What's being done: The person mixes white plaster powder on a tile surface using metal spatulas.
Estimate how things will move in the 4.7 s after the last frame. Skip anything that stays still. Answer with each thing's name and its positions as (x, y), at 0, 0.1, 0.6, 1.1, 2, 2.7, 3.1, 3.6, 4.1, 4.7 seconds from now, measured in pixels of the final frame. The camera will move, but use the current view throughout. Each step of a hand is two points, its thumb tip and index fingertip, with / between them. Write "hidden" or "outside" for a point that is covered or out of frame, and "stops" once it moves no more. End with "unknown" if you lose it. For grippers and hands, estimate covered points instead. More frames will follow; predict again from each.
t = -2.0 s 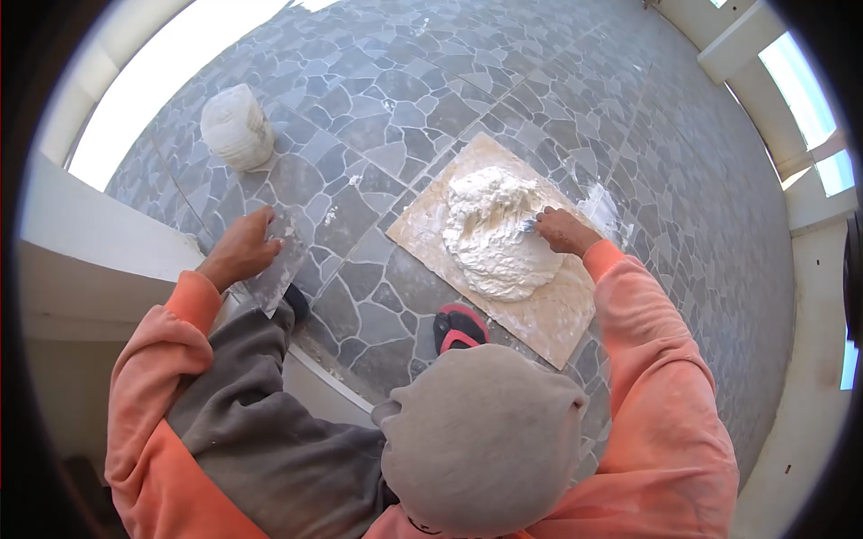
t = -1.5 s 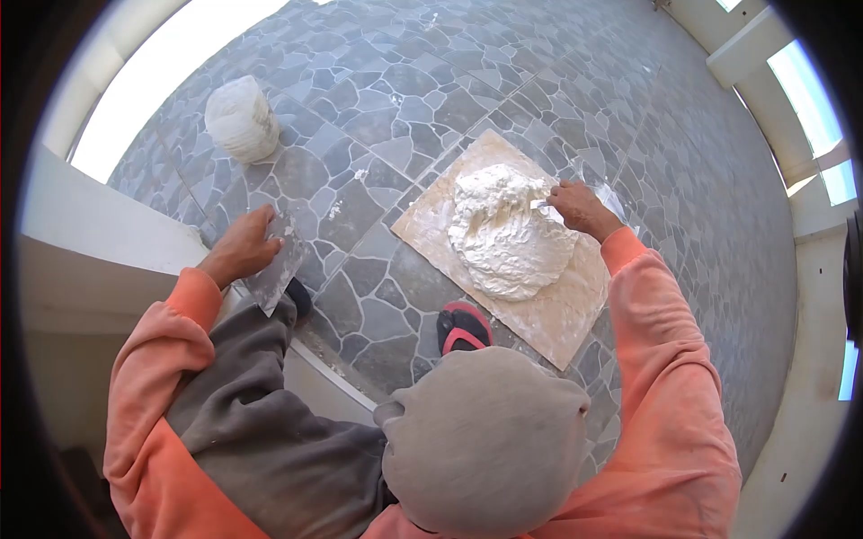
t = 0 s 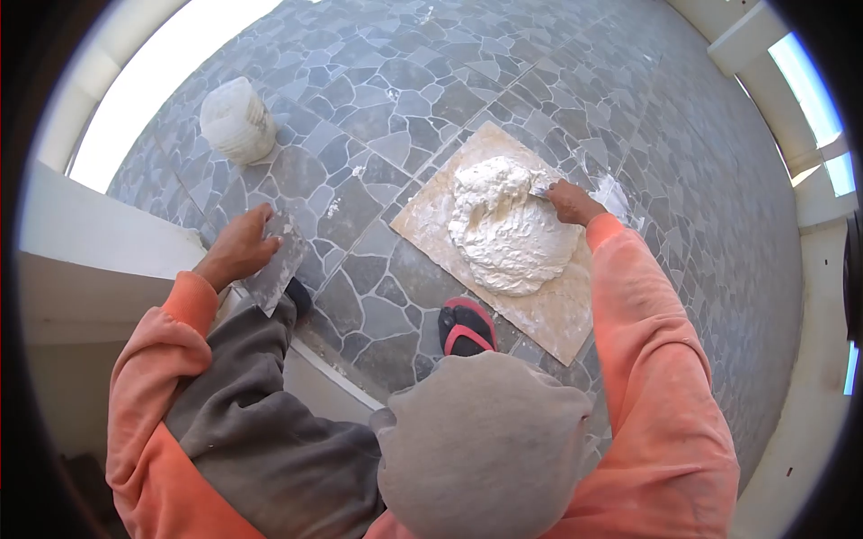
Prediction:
plain gray metal scraper blade: (275, 264) (277, 265) (275, 266) (278, 261) (276, 262) (279, 258) (365, 204) (499, 77) (487, 97) (453, 118)
shiny metal spatula with black grip: (543, 189) (546, 188) (556, 191) (532, 222) (509, 205) (495, 224) (527, 222) (542, 179) (547, 196) (533, 204)
left hand: (276, 239)/(268, 219) (273, 241)/(266, 221) (276, 240)/(268, 221) (278, 238)/(270, 217) (278, 237)/(271, 216) (279, 236)/(273, 213) (373, 182)/(366, 160) (520, 68)/(515, 60) (499, 83)/(501, 74) (465, 107)/(469, 99)
right hand: (561, 205)/(552, 201) (567, 203)/(556, 200) (571, 202)/(557, 192) (549, 230)/(542, 228) (523, 215)/(523, 214) (507, 231)/(512, 232) (538, 228)/(539, 227) (551, 192)/(550, 190) (544, 211)/(545, 209) (539, 212)/(540, 213)

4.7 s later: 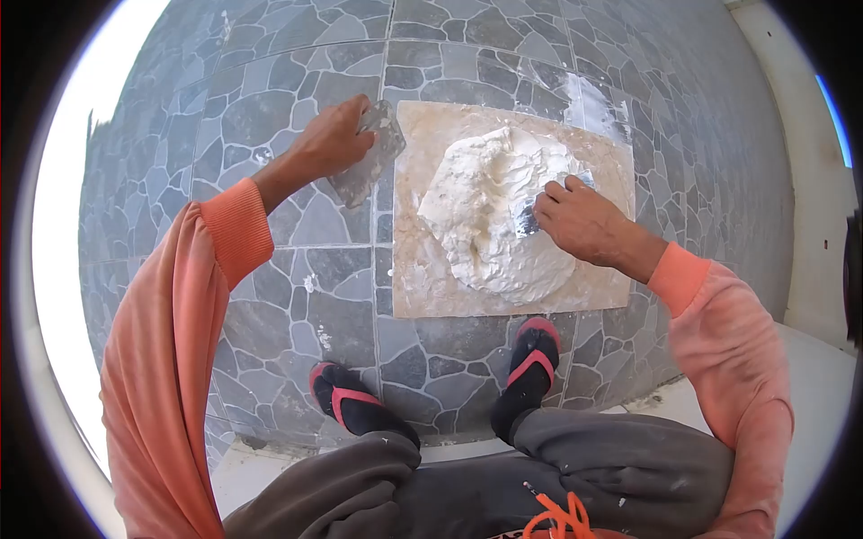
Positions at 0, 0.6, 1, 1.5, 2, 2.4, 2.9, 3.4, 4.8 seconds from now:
plain gray metal scraper blade: (367, 156) (606, 258) (636, 242) (614, 196) (575, 214) (559, 252) (581, 273) (598, 203) (400, 235)
shiny metal spatula with black grip: (542, 210) (613, 261) (619, 254) (624, 258) (659, 270) (636, 281) (616, 268) (598, 214) (613, 199)
left hand: (371, 131)/(364, 110) (602, 242)/(588, 206) (629, 237)/(623, 200) (607, 206)/(600, 171) (549, 209)/(558, 193) (527, 238)/(532, 238) (537, 259)/(550, 261) (566, 200)/(560, 181) (401, 213)/(392, 182)
right hand: (557, 223)/(555, 217) (610, 249)/(604, 243) (617, 239)/(607, 233) (641, 256)/(623, 246) (676, 284)/(668, 281) (660, 311)/(650, 290) (631, 282)/(616, 266) (630, 231)/(616, 219) (642, 192)/(625, 184)

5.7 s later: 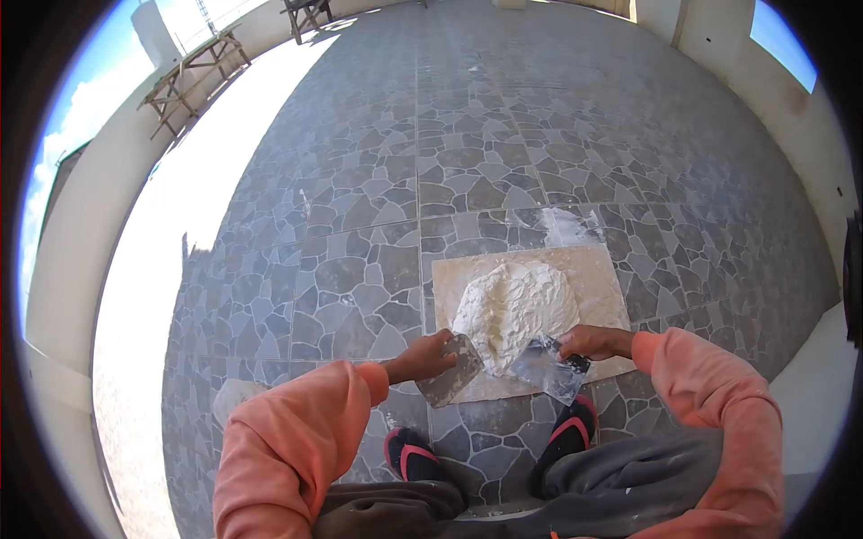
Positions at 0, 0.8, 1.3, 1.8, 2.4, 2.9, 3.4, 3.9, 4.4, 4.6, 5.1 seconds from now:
plain gray metal scraper blade: (450, 371) (445, 367) (443, 366) (439, 361) (423, 331) (426, 324) (424, 325) (425, 328) (426, 329) (424, 328) (420, 335)
shiny metal spatula with black grip: (550, 369) (539, 375) (543, 379) (541, 380) (499, 316) (509, 325) (496, 322) (508, 335) (506, 332) (494, 326) (510, 331)
left hand: (453, 358)/(450, 339) (448, 354)/(444, 337) (446, 353)/(442, 335) (440, 349)/(436, 331) (421, 314)/(417, 302) (423, 307)/(418, 293) (423, 309)/(417, 298) (421, 312)/(416, 297) (424, 313)/(420, 301) (423, 311)/(417, 298) (416, 319)/(410, 303)
right hand: (560, 356)/(558, 362) (550, 362)/(548, 367) (553, 366)/(549, 371) (551, 370)/(547, 373) (518, 320)/(503, 313) (522, 327)/(523, 324) (513, 330)/(513, 327) (517, 346)/(523, 343) (515, 345)/(519, 340) (508, 341)/(515, 337) (520, 347)/(527, 342)

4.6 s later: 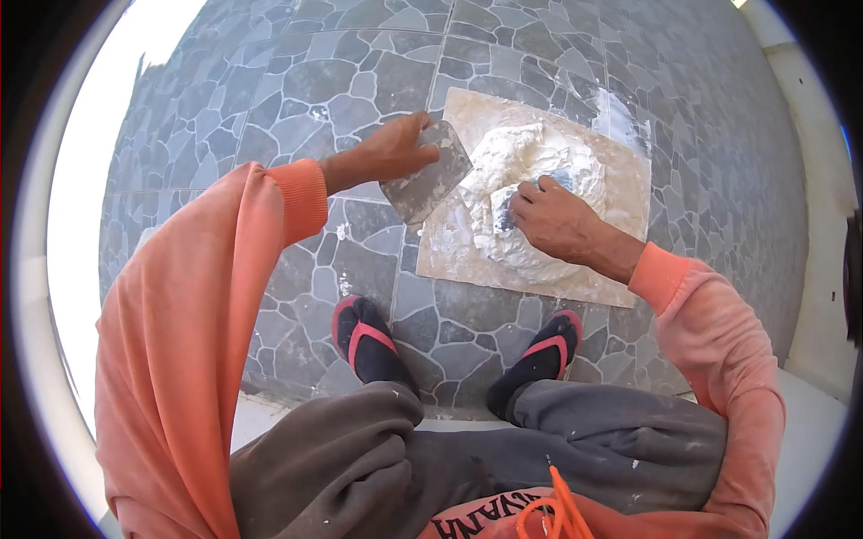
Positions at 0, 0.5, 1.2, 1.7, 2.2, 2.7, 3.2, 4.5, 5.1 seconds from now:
plain gray metal scraper blade: (426, 174) (418, 182) (424, 175) (416, 179) (416, 181) (417, 184) (413, 184) (412, 185) (411, 191)
shiny metal spatula with black grip: (523, 202) (538, 215) (528, 205) (512, 217) (505, 203) (519, 210) (503, 217) (506, 212) (532, 213)
left hand: (433, 151)/(426, 128) (420, 160)/(413, 134) (426, 154)/(418, 131) (421, 155)/(413, 132) (422, 161)/(414, 140) (420, 163)/(412, 141) (419, 160)/(410, 139) (414, 165)/(405, 144) (414, 173)/(406, 154)
right hand: (536, 230)/(545, 227) (544, 240)/(552, 237) (529, 228)/(532, 223) (518, 241)/(524, 235) (512, 228)/(516, 220) (524, 238)/(529, 234) (511, 243)/(515, 238) (507, 243)/(513, 234) (532, 239)/(537, 232)

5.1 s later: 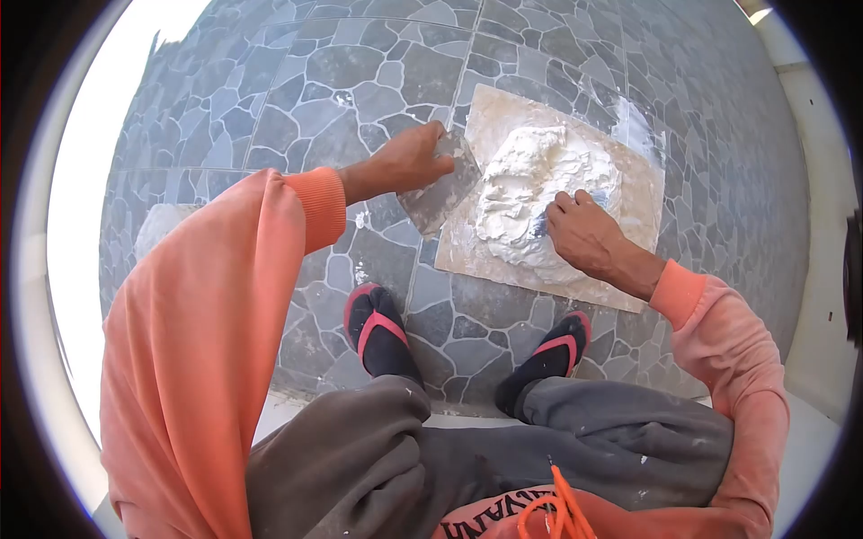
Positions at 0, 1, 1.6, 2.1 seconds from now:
shiny metal spatula with black grip: (556, 214) (548, 193) (532, 181) (528, 205)
right hand: (555, 239)/(559, 233) (563, 223)/(569, 221) (549, 206)/(554, 205) (545, 218)/(548, 215)

